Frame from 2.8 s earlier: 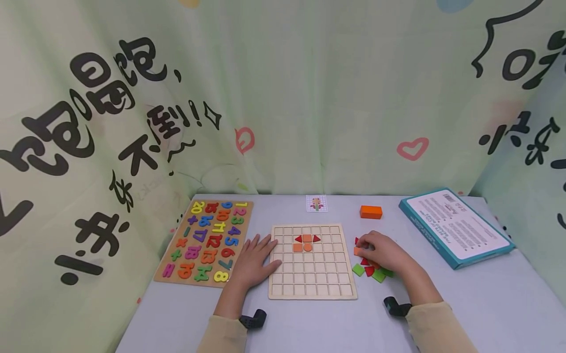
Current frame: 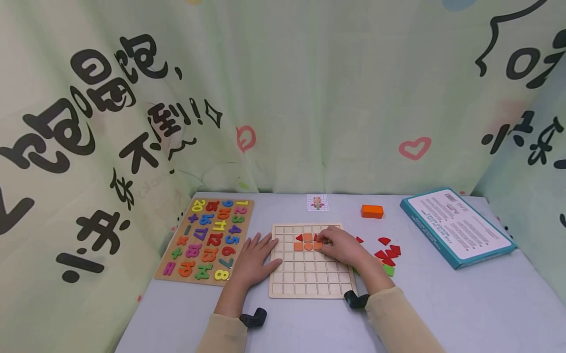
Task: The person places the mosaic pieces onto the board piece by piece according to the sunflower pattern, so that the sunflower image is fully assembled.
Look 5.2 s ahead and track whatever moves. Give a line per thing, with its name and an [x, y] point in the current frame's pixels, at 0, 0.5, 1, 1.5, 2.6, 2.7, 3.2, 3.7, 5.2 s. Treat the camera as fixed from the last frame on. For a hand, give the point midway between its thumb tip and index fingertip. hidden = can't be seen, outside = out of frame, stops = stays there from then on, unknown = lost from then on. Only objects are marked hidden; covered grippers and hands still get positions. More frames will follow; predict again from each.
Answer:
red triangle tile: [359, 240] [359, 240] [359, 240] [359, 240] [356, 242] [354, 241] [334, 244] [312, 248] [299, 254]
right hand: [324, 244] [324, 244] [342, 236] [361, 238] [362, 241] [360, 240] [340, 245] [320, 249] [308, 254]

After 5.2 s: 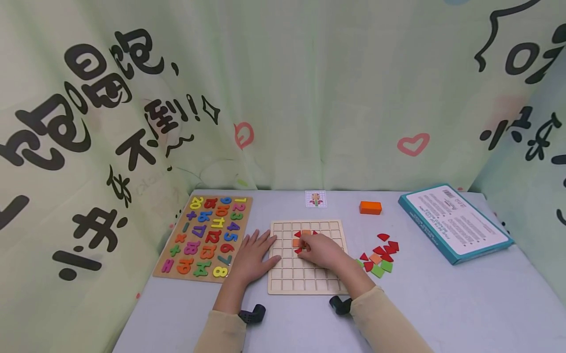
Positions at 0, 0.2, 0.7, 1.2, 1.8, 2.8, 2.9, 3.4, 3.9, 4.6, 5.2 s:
orange square tile: [376, 259] [376, 259] [376, 259] [376, 259] [376, 259] [372, 251] [371, 250] [345, 246] [320, 247] [309, 251] [307, 252]
right hand: [306, 251] [307, 250] [335, 244] [374, 241] [378, 255] [377, 252] [376, 251] [352, 246] [328, 247] [316, 251] [315, 252]

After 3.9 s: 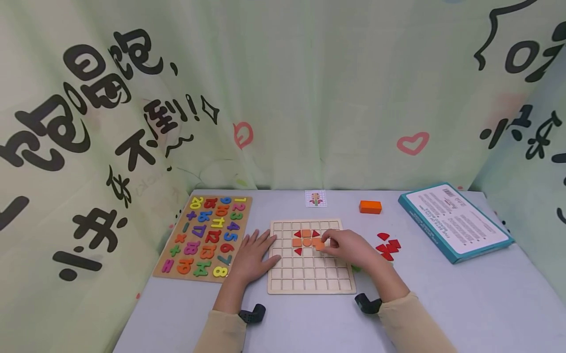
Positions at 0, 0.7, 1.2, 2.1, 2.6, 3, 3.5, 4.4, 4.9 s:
orange square tile: [320, 246] [309, 250] stops
red triangle tile: [364, 256] [364, 256] [364, 256] [364, 256] [364, 256] [363, 253] [363, 252] [339, 246] [322, 247]
right hand: [328, 246] [316, 251] [315, 251] [343, 242] [367, 252] [368, 251] [369, 251] [347, 247] [331, 248]

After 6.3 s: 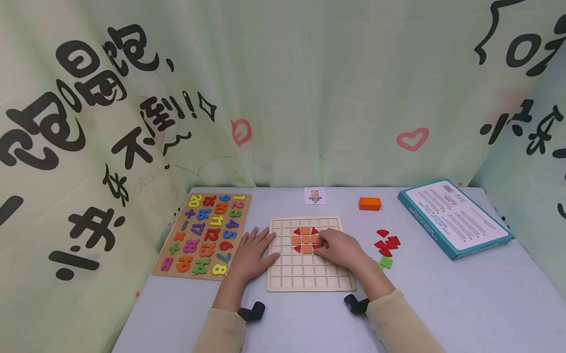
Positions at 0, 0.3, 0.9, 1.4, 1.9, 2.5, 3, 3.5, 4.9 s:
green square tile: [386, 262] [386, 262] [386, 262] [386, 262] [385, 261] [387, 260] [388, 258] [366, 252] [309, 258]
right hand: [324, 249] [325, 248] [358, 237] [388, 249] [394, 263] [393, 262] [394, 260] [372, 253] [318, 257]

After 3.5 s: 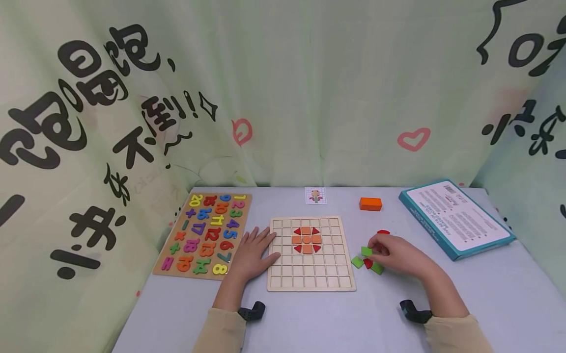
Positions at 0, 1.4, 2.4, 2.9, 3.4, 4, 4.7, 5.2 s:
green square tile: [367, 252] [309, 258] stops
right hand: [373, 253] [318, 258] [317, 258] [326, 256] [361, 249] [384, 263] stops

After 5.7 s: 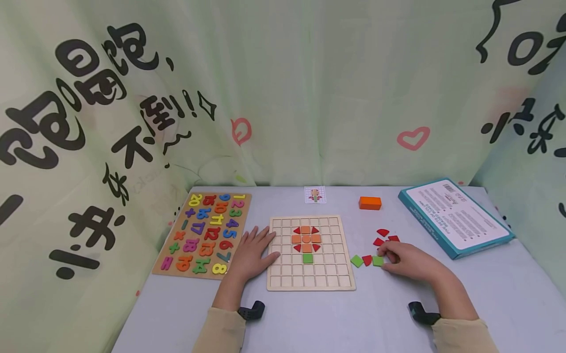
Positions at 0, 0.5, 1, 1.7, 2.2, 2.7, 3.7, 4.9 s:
green square tile: [378, 261] [368, 254] [338, 257] [309, 267] stops
right hand: [384, 261] [375, 255] [347, 257] [320, 266] [319, 268] [318, 267] [330, 256] [365, 256]

